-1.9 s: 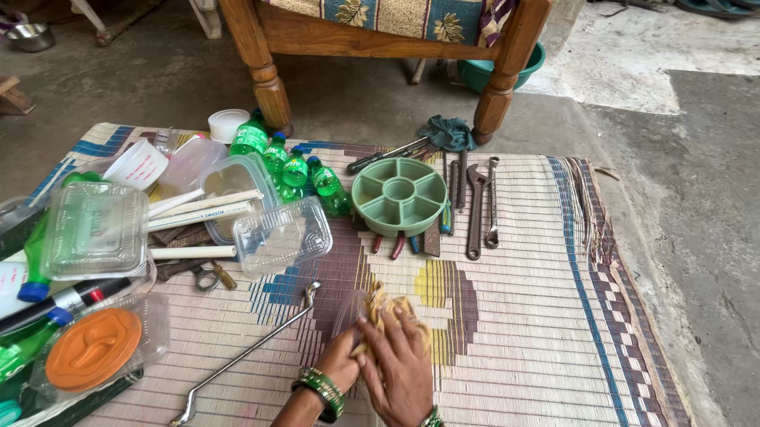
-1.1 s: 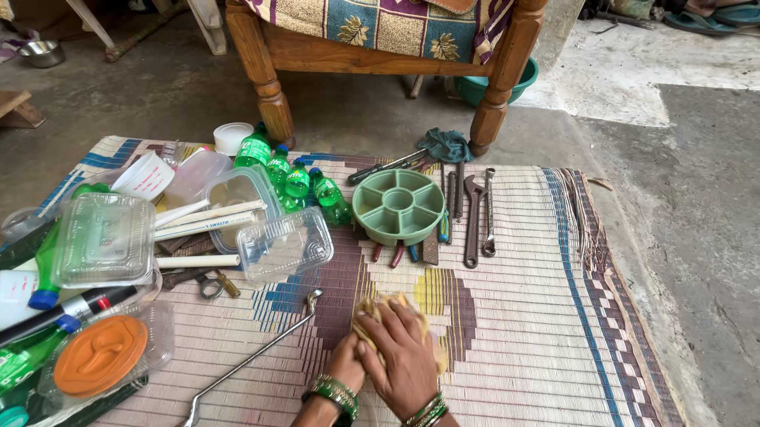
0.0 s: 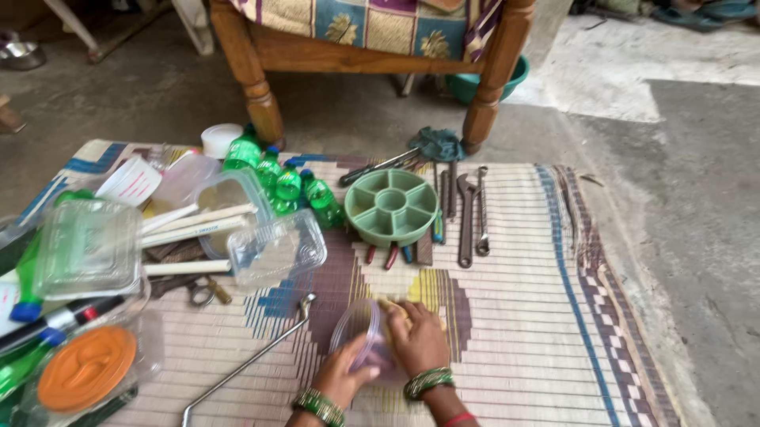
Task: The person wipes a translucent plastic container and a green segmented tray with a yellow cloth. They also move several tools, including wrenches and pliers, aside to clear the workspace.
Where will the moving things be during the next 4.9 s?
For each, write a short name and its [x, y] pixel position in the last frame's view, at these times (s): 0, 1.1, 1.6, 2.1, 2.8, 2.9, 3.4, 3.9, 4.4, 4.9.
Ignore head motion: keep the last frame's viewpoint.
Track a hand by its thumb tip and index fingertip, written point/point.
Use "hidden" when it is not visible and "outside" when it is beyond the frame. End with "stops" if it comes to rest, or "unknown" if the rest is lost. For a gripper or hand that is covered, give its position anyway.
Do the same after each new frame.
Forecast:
translucent round plastic container: [366, 342] [383, 344] [372, 339] [367, 314] [371, 332] [362, 325] [377, 356] [368, 340] [367, 337] [374, 342]
yellow cloth: [401, 316] [417, 329] [389, 307] [394, 294] [400, 308] [381, 306] [408, 323] [385, 317] [396, 321] [408, 316]
left hand: [376, 370]/[381, 337] [378, 377]/[385, 337] [376, 379]/[382, 344] [379, 333]/[383, 309] [381, 361]/[385, 332] [379, 356]/[385, 338] [381, 381]/[378, 337] [375, 367]/[376, 330] [371, 362]/[373, 328] [378, 364]/[380, 327]
right hand: [395, 312]/[392, 303] [417, 301]/[425, 306] [385, 316]/[396, 301] [380, 327]/[389, 292] [390, 312]/[401, 298] [367, 332]/[378, 300] [400, 321]/[412, 316] [372, 333]/[380, 311] [379, 351]/[389, 319] [401, 308]/[413, 300]

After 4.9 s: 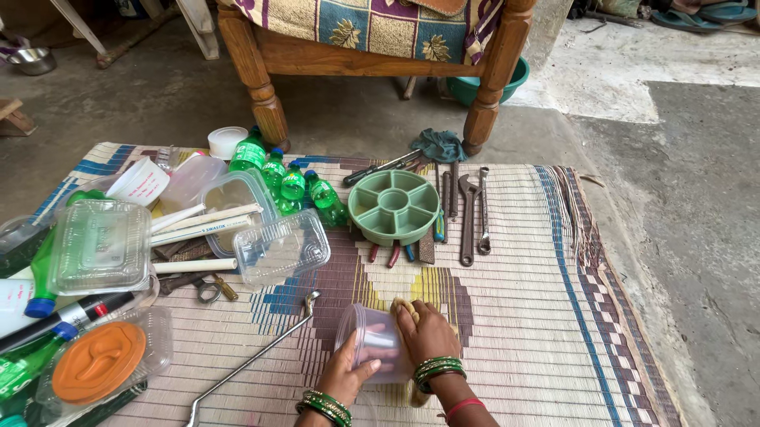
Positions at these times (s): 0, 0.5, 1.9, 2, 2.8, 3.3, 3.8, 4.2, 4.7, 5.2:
yellow cloth: [407, 318] [382, 316] [419, 312] [374, 317] [412, 303] [411, 311] [381, 308] [414, 314] [379, 313] [391, 319]
left hand: [378, 365]/[380, 329] [378, 365]/[378, 340] [384, 370]/[374, 334] [376, 367]/[378, 343] [384, 348]/[383, 319] [381, 370]/[384, 347] [382, 363]/[391, 342] [389, 373]/[381, 330] [377, 359]/[381, 330] [375, 362]/[372, 329]
right hand: [400, 310]/[412, 303] [360, 339]/[378, 307] [405, 318]/[417, 302] [367, 342]/[383, 305] [399, 315]/[415, 295] [403, 309]/[419, 300] [366, 331]/[382, 299] [411, 321]/[427, 309] [364, 331]/[380, 305] [382, 342]/[397, 311]

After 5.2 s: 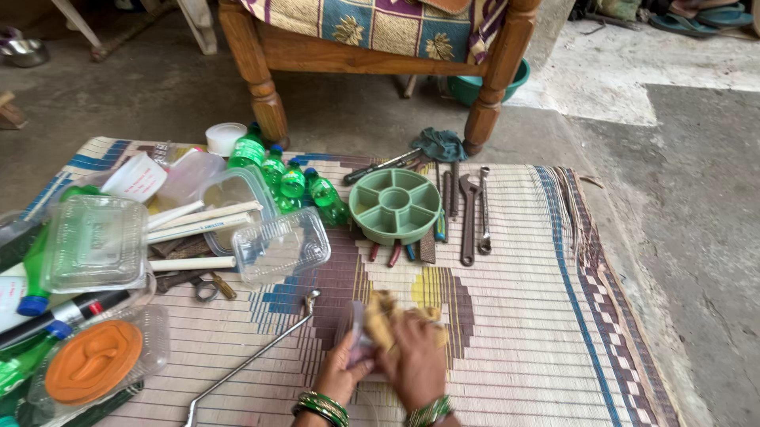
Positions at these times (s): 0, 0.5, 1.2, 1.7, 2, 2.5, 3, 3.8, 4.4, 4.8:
translucent round plastic container: [365, 338] [377, 345] [358, 335] [378, 339] [397, 323] [401, 343] [415, 339] [416, 340] [402, 352] [394, 361]
yellow cloth: [389, 318] [406, 310] [407, 349] [416, 303] [393, 350] [394, 369] [395, 386] [396, 380] [384, 391] [415, 342]
left hand: [372, 362]/[370, 327] [377, 374]/[377, 343] [353, 334]/[351, 310] [383, 353]/[396, 321] [394, 317]/[390, 281] [409, 307]/[422, 308] [422, 310]/[431, 312] [421, 310]/[431, 314] [411, 345]/[404, 319] [415, 328]/[405, 329]
right hand: [380, 342]/[395, 310] [397, 307]/[414, 299] [392, 344]/[394, 343] [435, 281]/[436, 278] [401, 316]/[388, 329] [399, 356]/[401, 348] [389, 348]/[378, 345] [395, 362]/[387, 345] [367, 357]/[362, 343] [386, 359]/[375, 347]

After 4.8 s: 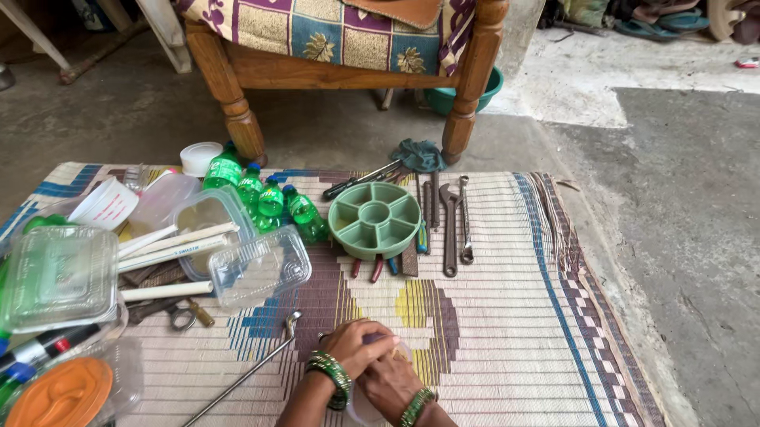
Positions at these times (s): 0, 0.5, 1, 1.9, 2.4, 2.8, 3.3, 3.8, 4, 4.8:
translucent round plastic container: [378, 377] [380, 373] [376, 379] [382, 369] [382, 364] [387, 357] [389, 344] [389, 360] stops
yellow cloth: [400, 355] [366, 377] [404, 354] [393, 379] [381, 385] [370, 390] [376, 377] [363, 392] [364, 391] [367, 385]
left hand: [396, 342]/[388, 343] [390, 339]/[385, 339] [398, 345]/[392, 343] [383, 371]/[376, 326] [406, 335]/[394, 326] [401, 338]/[393, 329] [388, 337]/[384, 311] [393, 333]/[390, 331] stops
right hand: [371, 375]/[360, 362] [364, 364]/[369, 344] [374, 386]/[368, 368] [359, 375]/[355, 352] [386, 365]/[372, 352] [357, 381]/[356, 359] [373, 400]/[372, 363] [363, 356]/[357, 341] [369, 380]/[365, 360] [357, 379]/[354, 362]

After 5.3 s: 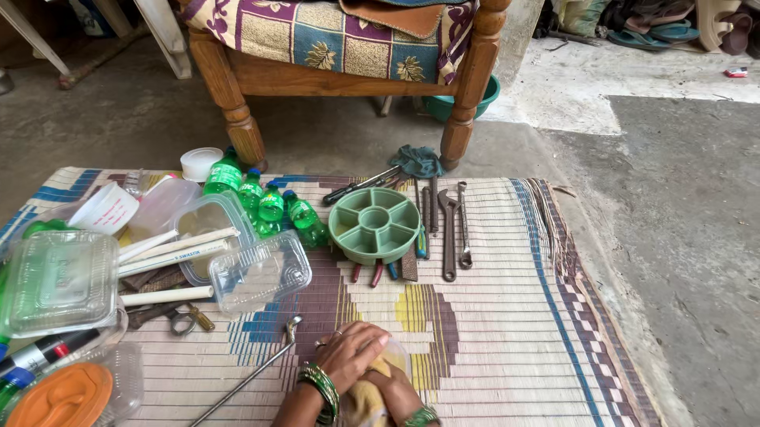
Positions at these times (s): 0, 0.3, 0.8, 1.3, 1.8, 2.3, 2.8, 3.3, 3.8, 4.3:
translucent round plastic container: [382, 368] [383, 365] [378, 365] [377, 372] [379, 373] [379, 374] [336, 360] [327, 359] [330, 355] [345, 324]
yellow cloth: [368, 394] [367, 400] [365, 407] [374, 393] [368, 395] [362, 397] [409, 351] [431, 374] stops
clear round plastic lid: hidden hidden hidden hidden hidden hidden hidden outside [357, 421] [362, 421]
left hand: [386, 342]/[386, 339] [381, 338]/[383, 333] [379, 343]/[384, 337] [395, 339]/[389, 339] [387, 348]/[385, 347] [384, 348]/[387, 349] [318, 325]/[316, 322] [291, 350]/[291, 334] [294, 354]/[291, 333] [309, 326]/[308, 304]
right hand: [357, 395]/[360, 369] [370, 413]/[365, 397] [361, 404]/[350, 387] [364, 389]/[374, 367] [360, 404]/[349, 367] [352, 404]/[345, 386] [412, 371]/[403, 338] [367, 417]/[368, 408] [371, 389]/[367, 382] [381, 324]/[378, 301]

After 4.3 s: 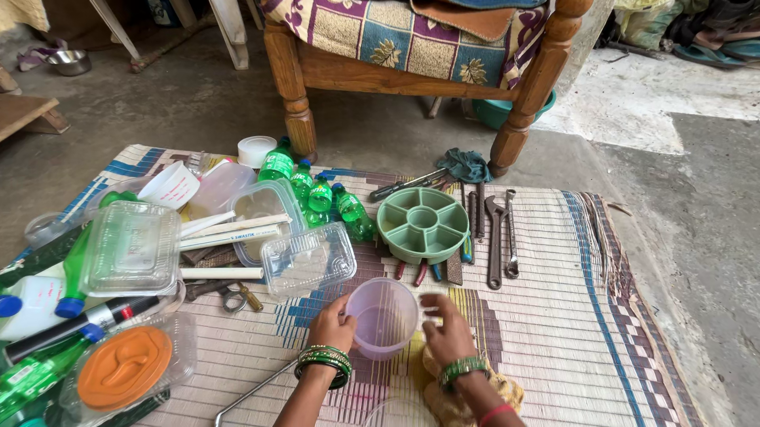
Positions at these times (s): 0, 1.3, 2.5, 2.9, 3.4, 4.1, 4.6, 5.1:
translucent round plastic container: [381, 318] [396, 362] [410, 331] stops
green segmented tray: [422, 222] [285, 290] [244, 309] stops
bunch of wrenches, pliers and files: [473, 249] [473, 249] [466, 244] [464, 249] [461, 263] [353, 222] [129, 362] [135, 419]
left hand: [350, 316]/[349, 294] [369, 343]/[367, 334] [453, 264]/[423, 231] [455, 264]/[418, 243] [454, 263]/[438, 259] [342, 199]/[343, 203] [135, 347]/[139, 347] [146, 425]/[126, 409]
right hand: [422, 322]/[420, 298] [338, 307]/[332, 299] [459, 229]/[500, 208] [471, 237]/[502, 216] [465, 267]/[475, 241] [358, 216]/[360, 174] [145, 361]/[150, 304] outside/[171, 371]

